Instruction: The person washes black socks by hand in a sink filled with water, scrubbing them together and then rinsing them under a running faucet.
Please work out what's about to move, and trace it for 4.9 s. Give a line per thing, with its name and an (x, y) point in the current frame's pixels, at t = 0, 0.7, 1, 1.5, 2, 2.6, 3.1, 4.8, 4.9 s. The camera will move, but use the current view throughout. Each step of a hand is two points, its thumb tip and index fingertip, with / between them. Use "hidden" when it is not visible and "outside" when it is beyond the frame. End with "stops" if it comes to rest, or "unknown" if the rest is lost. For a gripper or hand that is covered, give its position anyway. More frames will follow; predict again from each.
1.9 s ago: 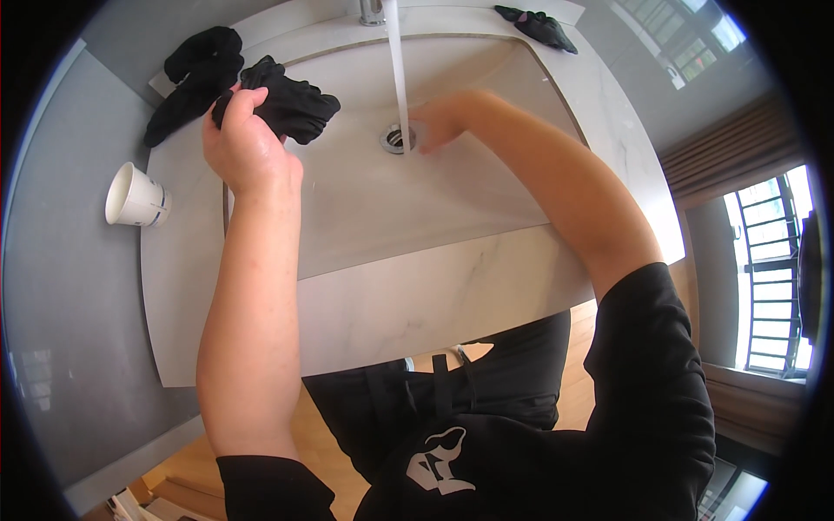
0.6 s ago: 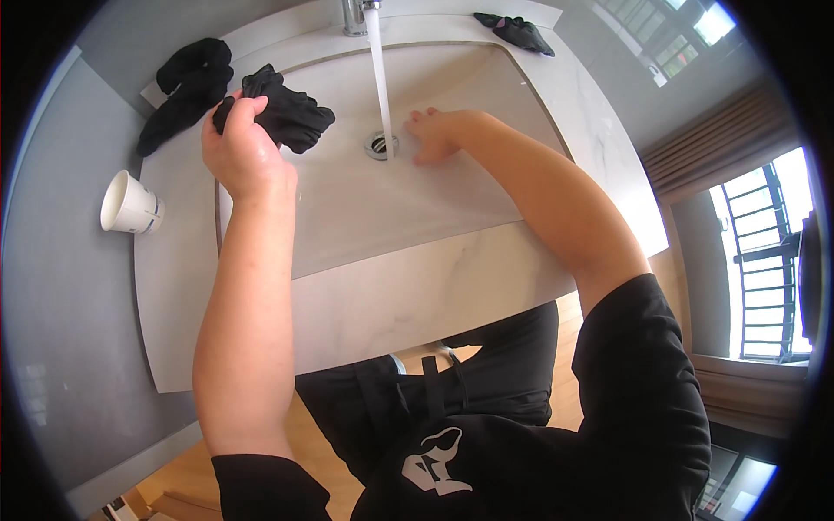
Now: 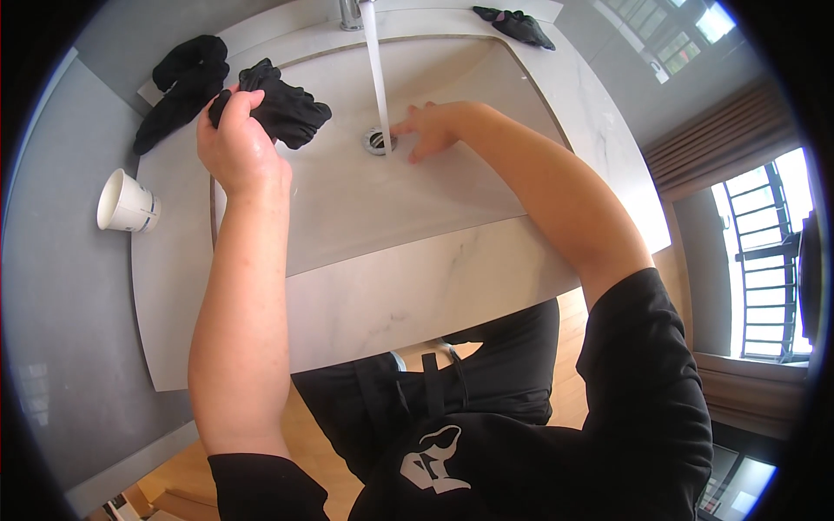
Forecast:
bunch of black socks: (280, 107) (281, 106) (282, 106) (284, 106) (286, 106) (287, 108) (290, 106) (370, 126) (372, 123)
left hand: (254, 93)/(240, 87) (256, 91)/(243, 84) (253, 92)/(241, 85) (257, 92)/(247, 85) (257, 93)/(248, 85) (260, 93)/(254, 84) (263, 93)/(256, 84) (355, 120)/(332, 112) (355, 117)/(330, 112)

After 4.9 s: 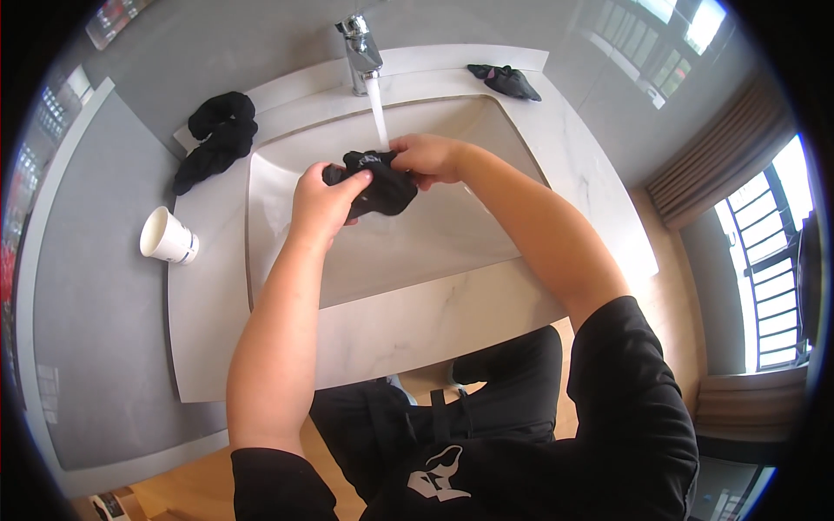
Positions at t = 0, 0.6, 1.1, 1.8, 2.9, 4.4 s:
bunch of black socks: (378, 182) (374, 205) (393, 185) (395, 196) hidden hidden
bunch of black socks: (220, 138) (220, 138) (220, 138) (310, 157) (373, 198) hidden
left hand: (362, 179)/(342, 173) (357, 176)/(337, 180) (379, 224)/(382, 225) (391, 233)/(392, 226) (353, 223)/(350, 221) (365, 229)/(361, 226)
right hand: (395, 180)/(376, 167) (400, 227)/(386, 194) (309, 166)/(323, 136) (360, 173)/(351, 148) (386, 233)/(397, 177) (419, 231)/(417, 220)

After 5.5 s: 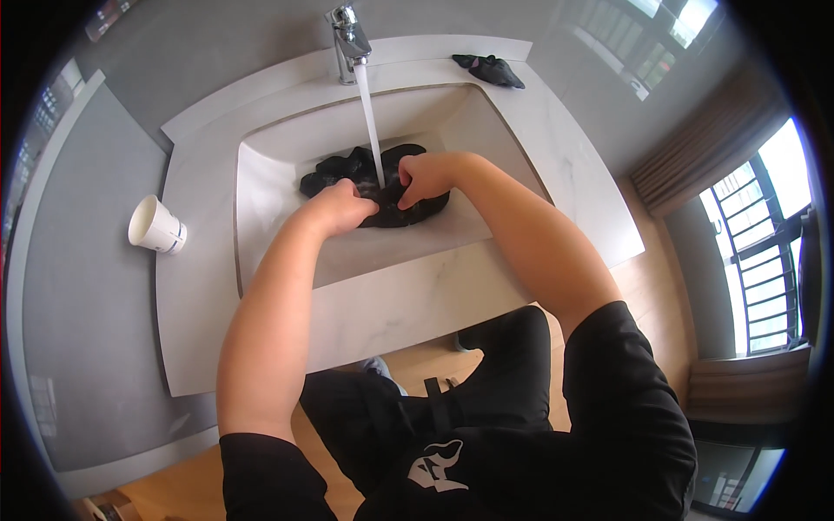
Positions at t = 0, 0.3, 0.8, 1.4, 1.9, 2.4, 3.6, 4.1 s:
left hand: (374, 209)/(356, 203) (379, 219)/(359, 213) (385, 217)/(364, 213) (382, 213)/(359, 205) (382, 220)/(362, 208) (387, 221)/(365, 211) (387, 221)/(366, 214) (393, 228)/(379, 212)
right hand: (407, 212)/(409, 188) (405, 218)/(392, 180) (413, 218)/(400, 159) (412, 220)/(401, 163) (411, 221)/(397, 169) (413, 222)/(399, 169) (414, 207)/(408, 166) (408, 222)/(415, 162)

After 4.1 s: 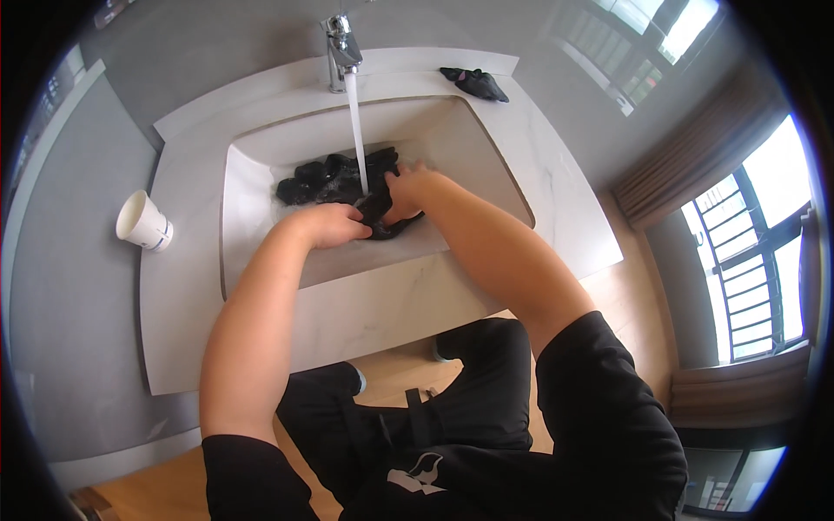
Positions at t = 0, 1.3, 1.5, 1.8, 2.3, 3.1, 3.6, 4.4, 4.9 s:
left hand: (370, 237)/(358, 221) (355, 235)/(343, 179) (354, 230)/(335, 176) (346, 223)/(339, 185) (363, 233)/(339, 179) (358, 218)/(332, 173) (364, 223)/(341, 169) (320, 217)/(332, 179) (347, 225)/(339, 194)
right hand: (386, 231)/(395, 173) (380, 226)/(370, 169) (378, 228)/(370, 167) (386, 213)/(377, 166) (401, 217)/(385, 168) (377, 211)/(373, 181) (382, 220)/(378, 165) (392, 197)/(383, 166) (385, 181)/(408, 167)

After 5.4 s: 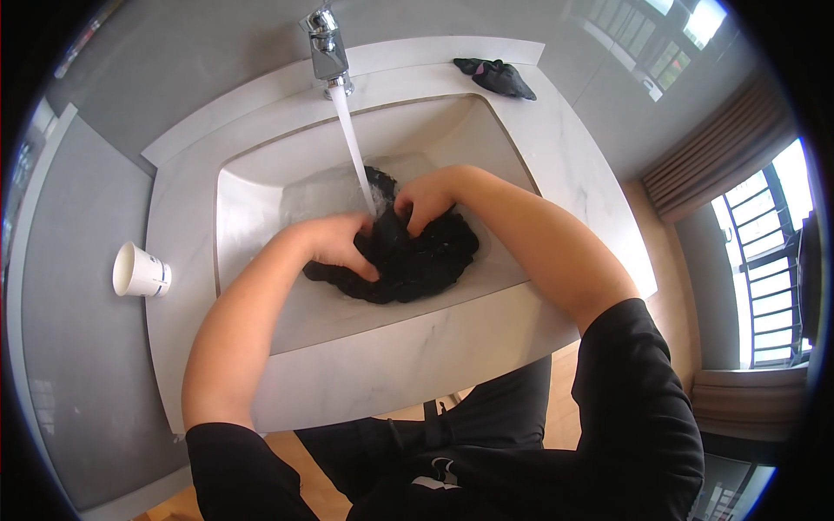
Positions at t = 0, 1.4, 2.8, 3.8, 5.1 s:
left hand: (374, 278)/(372, 243) (353, 201)/(357, 190) (362, 202)/(355, 183) (353, 197)/(348, 182) (354, 229)/(316, 191)
right hand: (416, 239)/(406, 227) (392, 202)/(382, 182) (380, 167)/(380, 146) (361, 154)/(365, 141) (410, 211)/(392, 171)

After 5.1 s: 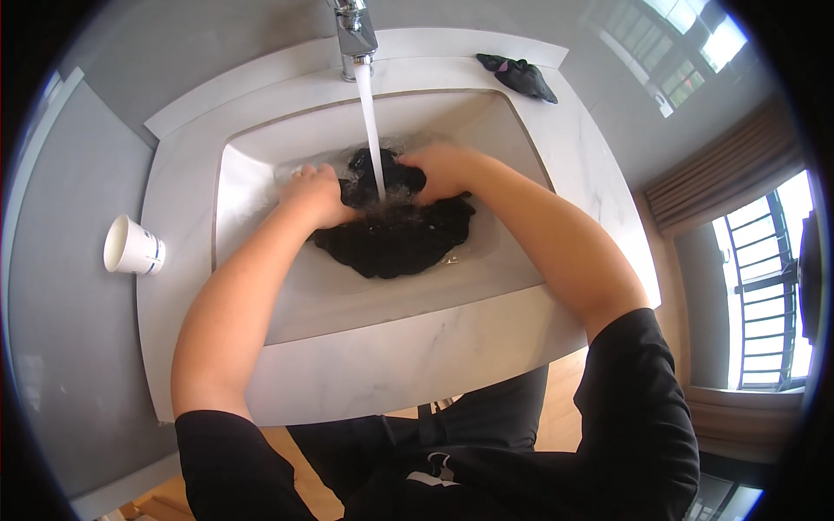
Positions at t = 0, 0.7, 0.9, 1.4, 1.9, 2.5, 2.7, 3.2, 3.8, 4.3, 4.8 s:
left hand: (362, 217)/(324, 175) (347, 211)/(342, 182) (349, 202)/(352, 186) (353, 211)/(353, 192) (350, 190)/(346, 177) (356, 187)/(346, 172) (346, 189)/(341, 181) (342, 203)/(351, 185) (342, 203)/(350, 187) (335, 189)/(341, 177) (326, 211)/(341, 177)
right hand: (420, 203)/(405, 161) (434, 173)/(437, 143) (426, 196)/(414, 166) (417, 192)/(411, 177) (419, 171)/(417, 163) (409, 135)/(409, 126) (416, 186)/(406, 172) (423, 224)/(408, 180) (432, 219)/(411, 183) (424, 155)/(423, 147) (421, 180)/(416, 156)

